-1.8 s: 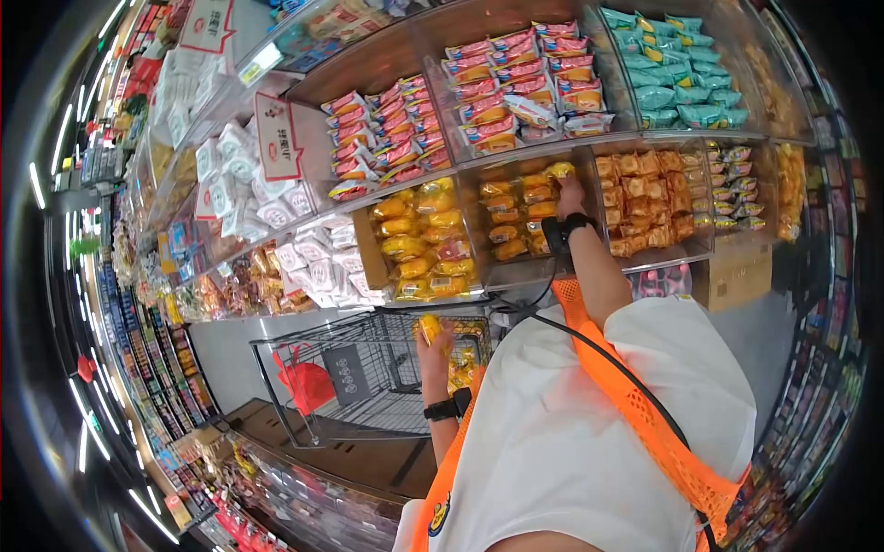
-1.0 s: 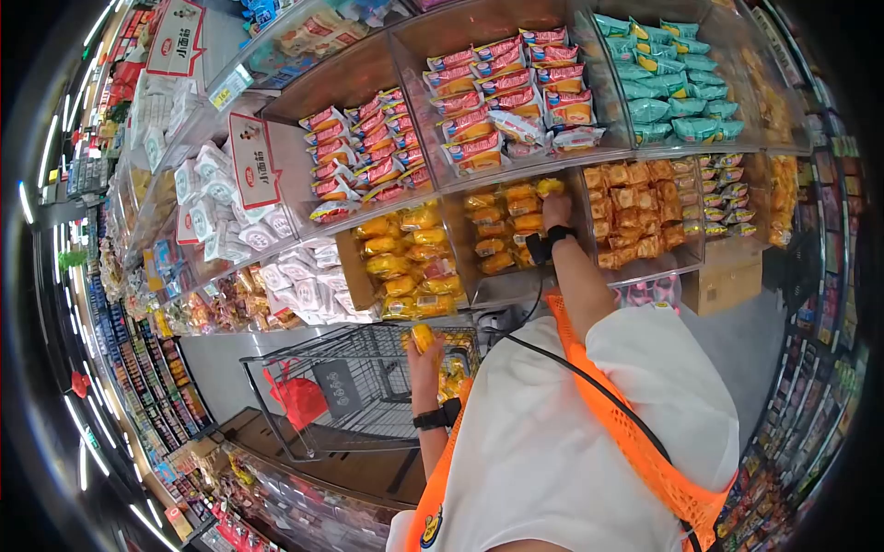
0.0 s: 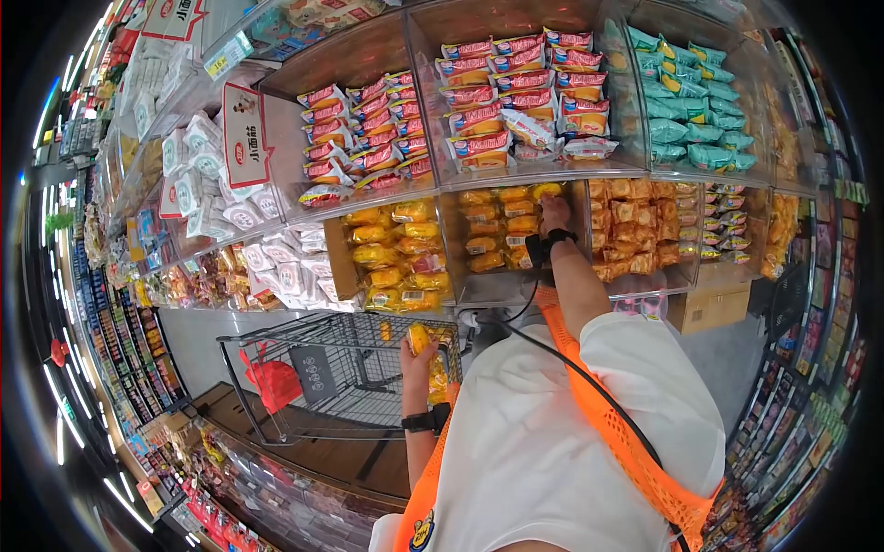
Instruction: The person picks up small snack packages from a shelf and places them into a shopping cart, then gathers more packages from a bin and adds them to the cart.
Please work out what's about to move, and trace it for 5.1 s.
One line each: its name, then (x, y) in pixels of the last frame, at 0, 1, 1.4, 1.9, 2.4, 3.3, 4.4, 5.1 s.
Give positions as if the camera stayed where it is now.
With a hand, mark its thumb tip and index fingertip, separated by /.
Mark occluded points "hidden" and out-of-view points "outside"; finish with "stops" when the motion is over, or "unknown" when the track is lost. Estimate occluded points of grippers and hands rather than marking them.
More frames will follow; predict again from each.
yellow wrapped snack cake: (417, 338) (407, 324) (413, 338) (555, 244) (550, 209) (546, 193) stops
left hand: (435, 342)/(423, 335) (407, 322)/(413, 310) (433, 340)/(421, 324) (411, 309)/(414, 310) (412, 304)/(419, 311) (404, 362)/(411, 359) (412, 372)/(418, 368) (418, 366)/(423, 362)
right hand: (544, 191)/(545, 197) (545, 207)/(545, 208) (425, 350)/(433, 327) (557, 237)/(558, 242) (545, 210)/(545, 214) (516, 231)/(527, 225) stops

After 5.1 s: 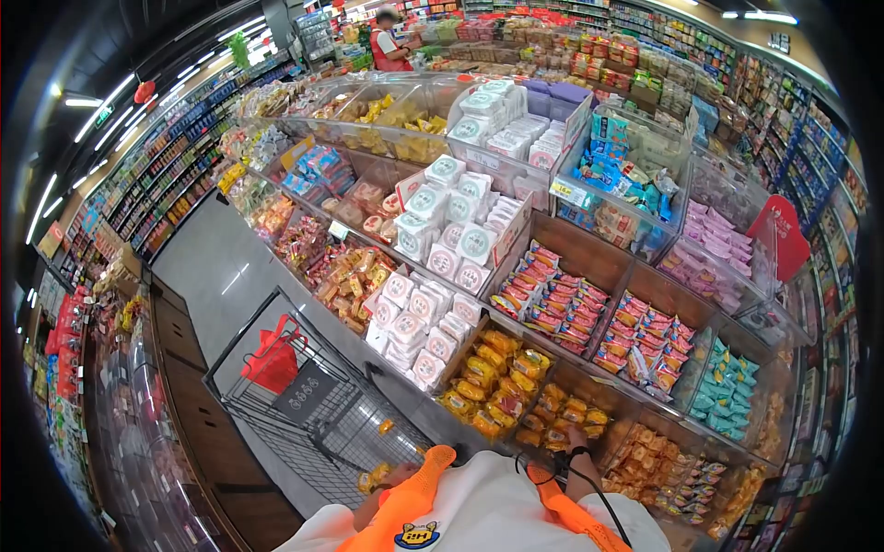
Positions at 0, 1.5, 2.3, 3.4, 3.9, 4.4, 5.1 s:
yellow wrapped snack cake: hidden hidden hidden hidden (323, 444) (496, 405) (589, 431)
yellow wrapped snack cake: hidden hidden hidden hidden (339, 445) (514, 421) (628, 501)
left hand: (419, 466)/(419, 468) (429, 473)/(427, 473) (398, 479)/(390, 474) (427, 446)/(419, 445) (335, 440)/(326, 439) (506, 430)/(512, 402) (593, 443)/(594, 434)
right hand: (568, 427)/(573, 429) (590, 418)/(583, 422) (550, 433)/(546, 436) (515, 464)/(531, 453) (508, 453)/(524, 439) (537, 428)/(543, 405) (639, 494)/(636, 495)

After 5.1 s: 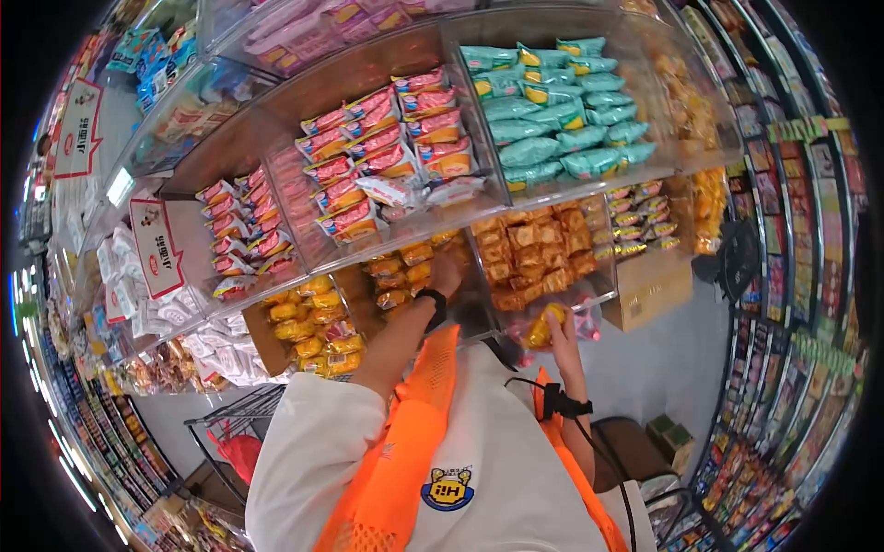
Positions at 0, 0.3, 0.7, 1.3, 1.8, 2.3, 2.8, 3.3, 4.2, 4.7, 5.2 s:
yellow wrapped snack cake: (546, 326) (548, 311) (542, 299) (414, 333) (367, 350) (445, 292) (456, 287) stops
left hand: (464, 266)/(457, 254) (458, 257)/(459, 242) (460, 268)/(467, 256) (379, 359)/(385, 333) (369, 377)/(355, 351) (447, 309)/(436, 297) (462, 275)/(465, 265) (444, 301)/(457, 277) (451, 303)/(448, 295) (447, 294)/(451, 283) (443, 304)/(445, 285)
right hand: (551, 313)/(553, 306) (547, 303)/(553, 293) (523, 316)/(555, 279) (403, 369)/(398, 339) (381, 378)/(376, 341) (493, 345)/(510, 315) (503, 340)/(506, 316) (493, 334)/(500, 311) (512, 349)/(512, 325) (517, 343)/(518, 319) (521, 340)/(519, 320)

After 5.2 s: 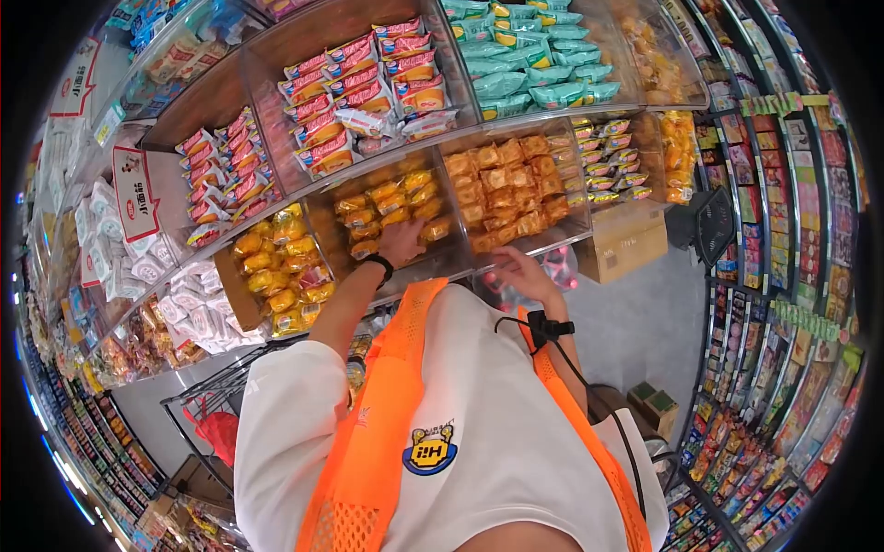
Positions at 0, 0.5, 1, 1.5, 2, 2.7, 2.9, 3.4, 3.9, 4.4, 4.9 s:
yellow wrapped snack cake: hidden hidden hidden hidden hidden hidden hidden hidden (311, 429) (227, 442) (254, 395)
yellow wrapped snack cake: hidden hidden hidden hidden hidden hidden hidden hidden (305, 416) (217, 427) (245, 400)
yellow wrapped snack cake: hidden hidden hidden hidden hidden hidden hidden hidden (319, 418) (237, 433) (275, 419)
left hand: (418, 246)/(419, 228) (408, 263)/(412, 243) (407, 253)/(407, 232) (287, 356)/(282, 356) (356, 407)/(345, 405) (370, 380)/(371, 382) (362, 380)/(363, 381) (345, 385)/(346, 383) (323, 429)/(324, 428) (242, 448)/(232, 441) (269, 406)/(257, 391)
right hand: (499, 275)/(495, 255) (501, 274)/(498, 254) (498, 269)/(496, 251) (408, 275)/(405, 258) (336, 372)/(324, 352) (325, 396)/(320, 375) (331, 389)/(328, 366) (347, 360)/(345, 336) (325, 367)/(318, 344) (263, 440)/(238, 416) (249, 435)/(228, 403)

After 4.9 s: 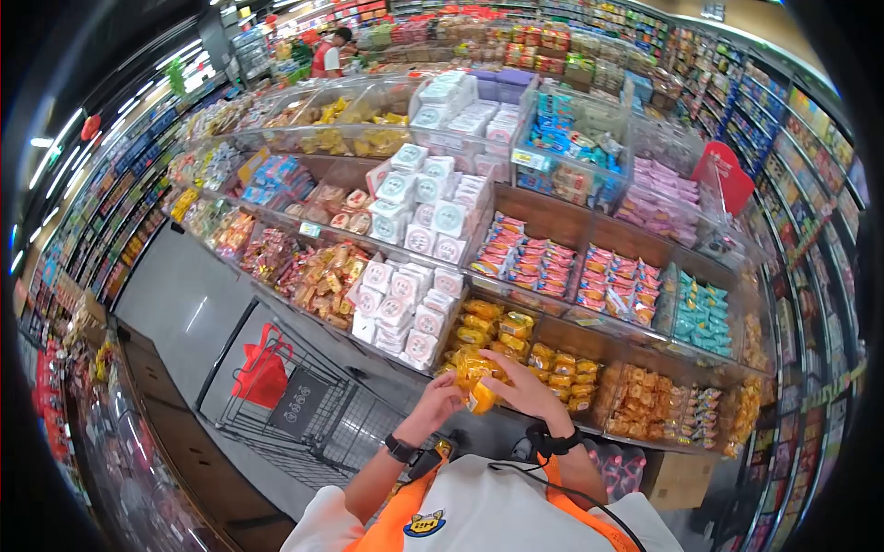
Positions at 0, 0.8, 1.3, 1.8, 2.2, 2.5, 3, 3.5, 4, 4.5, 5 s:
yellow wrapped snack cake: (460, 375) (501, 377) (518, 374) (581, 394) (579, 414) (569, 418) hidden hidden hidden hidden hidden
yellow wrapped snack cake: (478, 366) (525, 375) (606, 376) (697, 437) (708, 465) (708, 447) (647, 391) (546, 393) (578, 371) (558, 351) (547, 351)
yellow wrapped snack cake: (482, 396) (514, 401) (589, 399) (677, 449) (689, 477) (689, 460) (636, 409) (546, 418) (468, 428) (485, 411) (476, 396)
left hand: (463, 391)/(466, 375) (497, 389)/(501, 376) (517, 380)/(503, 376) (571, 401)/(581, 383) (572, 415)/(579, 413) (560, 416)/(569, 418) (608, 419)/(609, 410) (547, 432)/(547, 416) (473, 440)/(467, 429) (496, 421)/(488, 414) (487, 405)/(475, 397)
right hand: (486, 379)/(485, 351) (530, 384)/(530, 360) (612, 384)/(617, 365) (699, 445)/(706, 435) (707, 475)/(712, 468) (708, 457)/(712, 450) (649, 398)/(655, 383) (555, 399)/(550, 383) (584, 366)/(595, 366) (552, 351)/(562, 345) (549, 355)/(557, 349)

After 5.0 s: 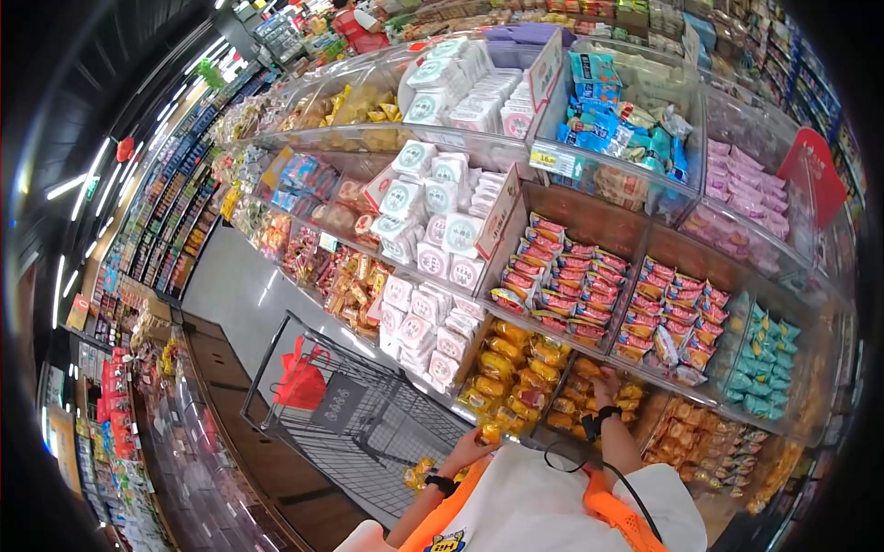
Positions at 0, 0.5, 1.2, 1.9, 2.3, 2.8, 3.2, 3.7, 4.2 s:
yellow wrapped snack cake: (490, 432) (498, 429) (600, 394) hidden hidden hidden hidden hidden hidden
yellow wrapped snack cake: hidden hidden hidden hidden hidden hidden (394, 440) (525, 452) (589, 385)
yellow wrapped snack cake: hidden hidden hidden hidden hidden hidden (386, 436) (492, 432) (473, 434)
yellow wrapped snack cake: hidden hidden hidden hidden hidden hidden (401, 457) (508, 469) (502, 461)
left hand: (498, 445)/(491, 431) (501, 443)/(492, 430) (515, 442)/(510, 418) (438, 484)/(430, 464) (471, 463)/(467, 451) (456, 472)/(454, 466) (392, 446)/(391, 438) (498, 451)/(497, 437) (481, 444)/(482, 434)
right hand: (590, 375)/(601, 368) (601, 382)/(608, 385) (596, 405)/(612, 393) (596, 422)/(605, 416) (571, 478)/(579, 471) (546, 463)/(553, 453) (515, 465)/(520, 444) (532, 446)/(533, 428) (576, 400)/(583, 386)

